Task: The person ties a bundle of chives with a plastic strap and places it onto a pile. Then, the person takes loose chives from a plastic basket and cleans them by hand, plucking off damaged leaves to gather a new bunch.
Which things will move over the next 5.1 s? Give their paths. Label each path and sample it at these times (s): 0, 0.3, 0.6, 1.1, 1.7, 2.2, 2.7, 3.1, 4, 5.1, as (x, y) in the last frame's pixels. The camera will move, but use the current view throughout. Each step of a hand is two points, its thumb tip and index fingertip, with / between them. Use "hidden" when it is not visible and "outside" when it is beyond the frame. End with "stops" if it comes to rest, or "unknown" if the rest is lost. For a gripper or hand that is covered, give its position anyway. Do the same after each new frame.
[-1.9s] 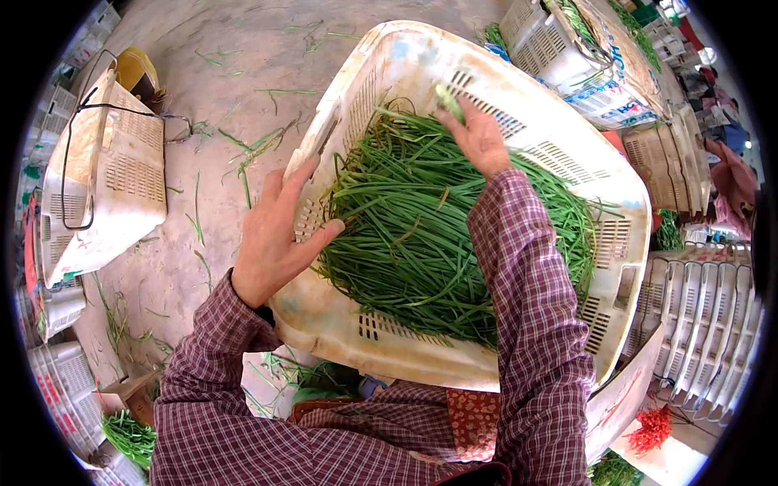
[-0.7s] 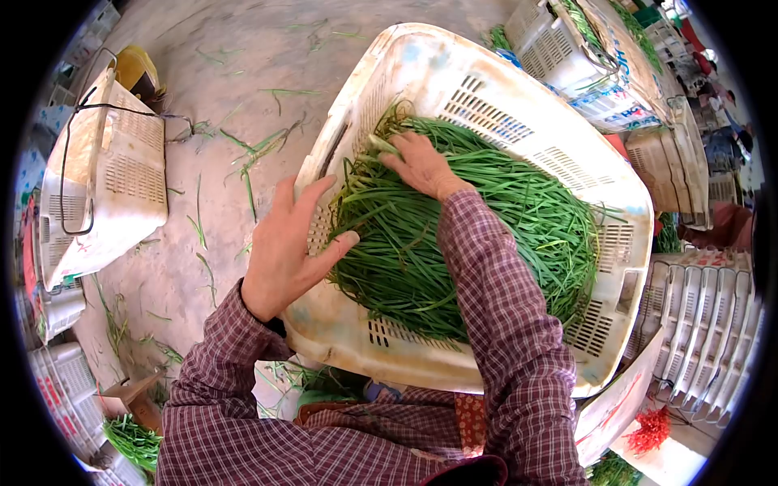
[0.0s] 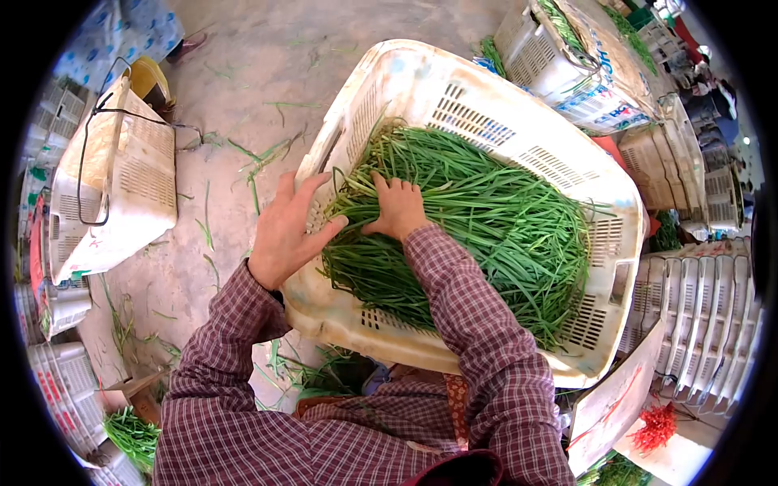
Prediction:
bunch of green chives: (419, 225) (389, 229) (461, 223) (506, 241) (498, 232) (480, 216) (525, 221) (680, 356) (538, 466) (506, 423)
left hand: (338, 221)/(325, 174) (335, 221)/(321, 161) (344, 227)/(324, 155) (516, 275)/(505, 193) (498, 251)/(499, 212) (475, 201)/(486, 194) (516, 271)/(536, 197) (634, 303)/(622, 206) (498, 468)/(496, 448) (484, 440)/(477, 441)
right hand: (364, 235)/(379, 174) (389, 213)/(411, 164) (486, 198)/(505, 157) (512, 241)/(531, 188) (508, 264)/(530, 185) (481, 243)/(538, 166) (528, 217)/(559, 163) unknown

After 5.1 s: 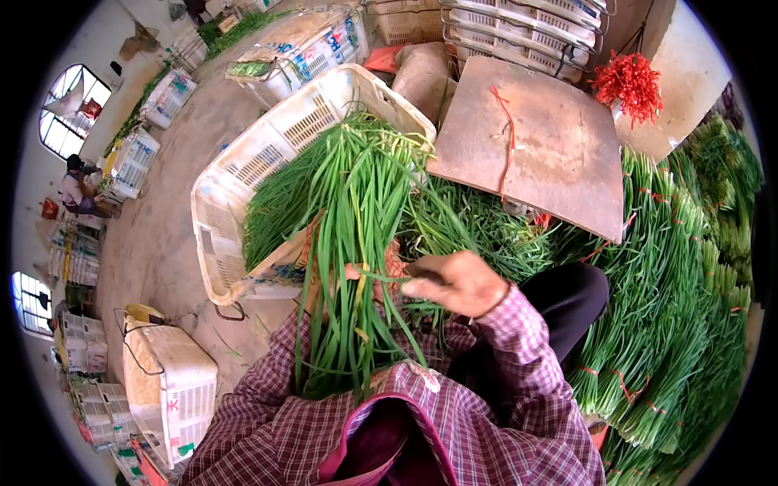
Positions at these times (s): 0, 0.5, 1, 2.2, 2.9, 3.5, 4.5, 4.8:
bunch of green chives: (353, 243) (317, 236) (327, 256) (332, 253) (334, 255) (330, 253) (326, 247) (323, 249)
left hand: (352, 269)/(375, 280) (309, 285)/(320, 275) (305, 319)/(310, 288) (308, 328)/(309, 290) (307, 319)/(309, 297) (303, 310)/(307, 296) (291, 314)/(307, 314) (293, 315)/(311, 314)
right hand: (407, 290)/(413, 269) (342, 199)/(407, 121) (430, 169)/(429, 168) (474, 156)/(478, 153) (435, 134)/(443, 130) (362, 250)/(376, 244) (462, 175)/(452, 186) (476, 208)/(488, 186)

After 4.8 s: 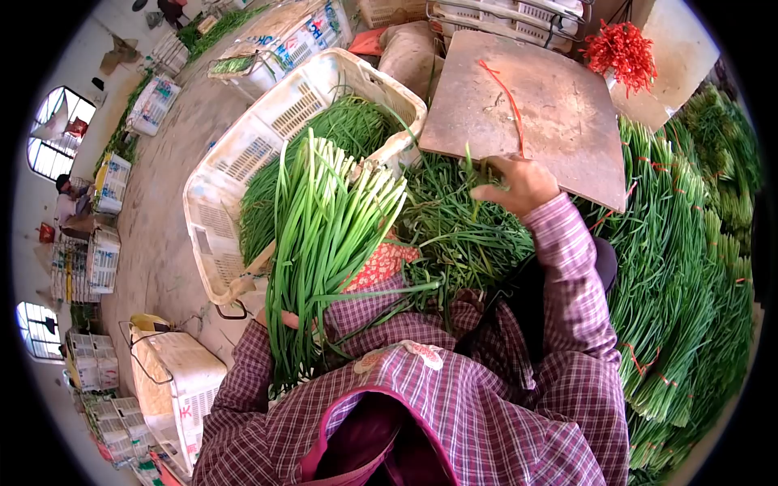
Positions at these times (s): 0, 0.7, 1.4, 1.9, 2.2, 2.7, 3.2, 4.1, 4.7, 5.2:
bunch of green chives: (320, 241) (322, 243) (334, 242) (274, 222) (277, 218) (281, 219) (288, 226) (308, 231) (303, 198) (314, 182)
left hand: (296, 311)/(314, 308) (302, 306)/(316, 299) (310, 324)/(318, 303) (286, 301)/(306, 287) (286, 301)/(311, 274) (285, 316)/(312, 302) (260, 304)/(306, 323) (287, 324)/(291, 280) (291, 288)/(291, 239) (286, 256)/(286, 225)
right hand: (475, 186)/(486, 162) (424, 161)/(433, 150) (519, 104)/(510, 101) (438, 143)/(434, 148) (327, 174)/(316, 171) (325, 210)/(326, 207) (392, 179)/(403, 106) (498, 155)/(485, 143) (373, 127)/(362, 109) (407, 125)/(413, 123)

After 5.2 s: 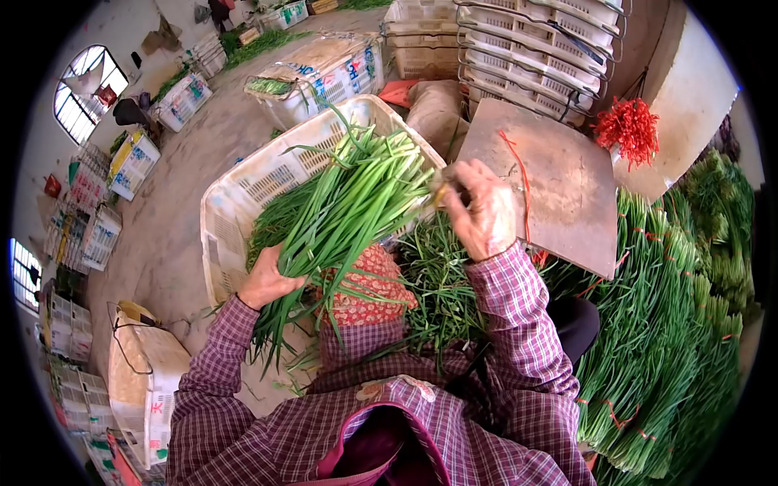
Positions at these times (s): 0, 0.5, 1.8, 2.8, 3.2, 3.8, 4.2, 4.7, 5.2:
bunch of green chives: (344, 219) (358, 235) (373, 249) (381, 257) stops
left hand: (307, 279)/(311, 251) (317, 282)/(315, 242) (330, 283)/(326, 240) (328, 284)/(328, 245) (329, 283)/(331, 245) (330, 284)/(330, 245) (326, 284)/(330, 245) stops
right hand: (441, 186)/(446, 185) (430, 214)/(449, 189) (459, 170)/(452, 168) (472, 239)/(477, 236) (531, 244)/(540, 231) (484, 217)/(491, 212) (503, 201)/(509, 206) (463, 245)/(478, 248) (473, 251)/(477, 246)

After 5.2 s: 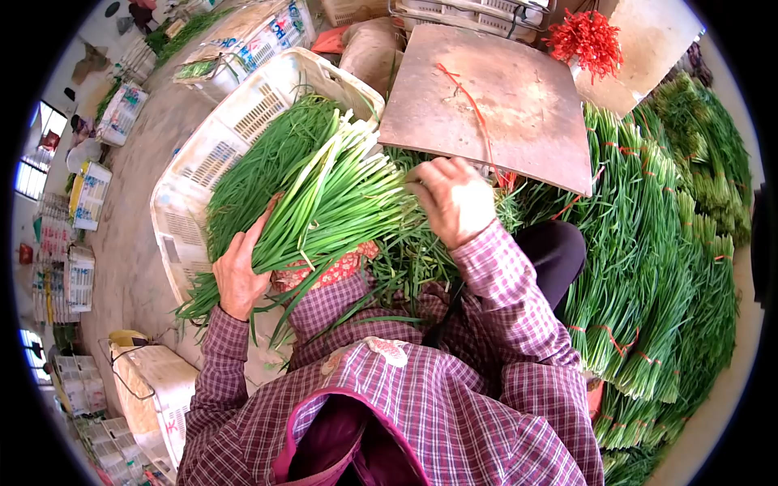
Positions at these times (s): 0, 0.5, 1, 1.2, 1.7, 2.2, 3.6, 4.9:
bunch of green chives: (320, 213) (318, 210) (316, 215) (313, 217) (306, 227) (319, 222) (313, 219) (325, 228)
left hand: (266, 257)/(260, 213) (268, 257)/(261, 214) (269, 260)/(263, 212) (268, 261)/(263, 212) (251, 270)/(268, 215) (254, 270)/(268, 217) (258, 270)/(268, 215) (259, 260)/(278, 210)
right hand: (418, 182)/(421, 176) (394, 206)/(400, 199) (442, 171)/(439, 174) (432, 164)/(433, 153) (354, 178)/(361, 159) (481, 149)/(485, 146) (373, 199)/(382, 209) (424, 242)/(430, 229)

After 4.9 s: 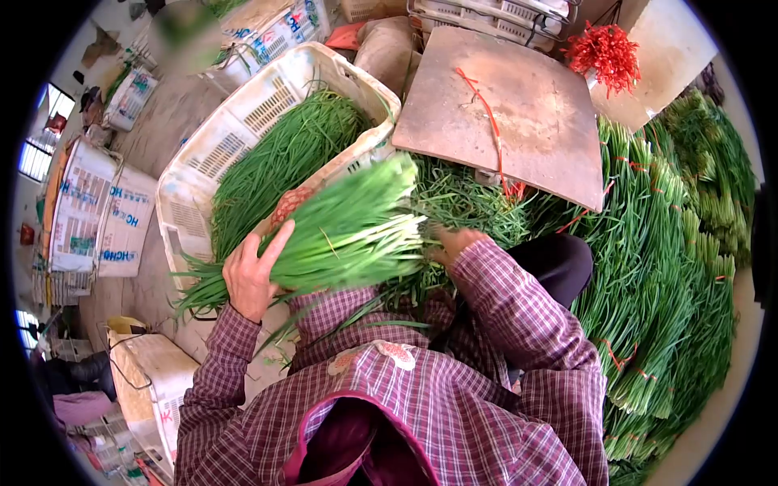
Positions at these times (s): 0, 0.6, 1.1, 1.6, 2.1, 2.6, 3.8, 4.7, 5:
bunch of green chives: (334, 237) (342, 222) (279, 209) (303, 219) (314, 228) (318, 232) (310, 236) (291, 236) (289, 232)
left hand: (267, 264)/(288, 218) (283, 258)/(284, 218) (268, 299)/(273, 254) (295, 315)/(298, 264) (303, 311)/(306, 273) (292, 321)/(297, 277) (283, 332)/(297, 288) (280, 325)/(292, 308) (273, 327)/(293, 307)
right hand: (432, 253)/(438, 239) (462, 218)/(468, 204) (462, 208)/(462, 196) (390, 157)/(403, 137) (373, 180)/(405, 161) (509, 107)/(515, 117) (392, 144)/(394, 135) (453, 172)/(461, 162) (464, 133)/(468, 131)

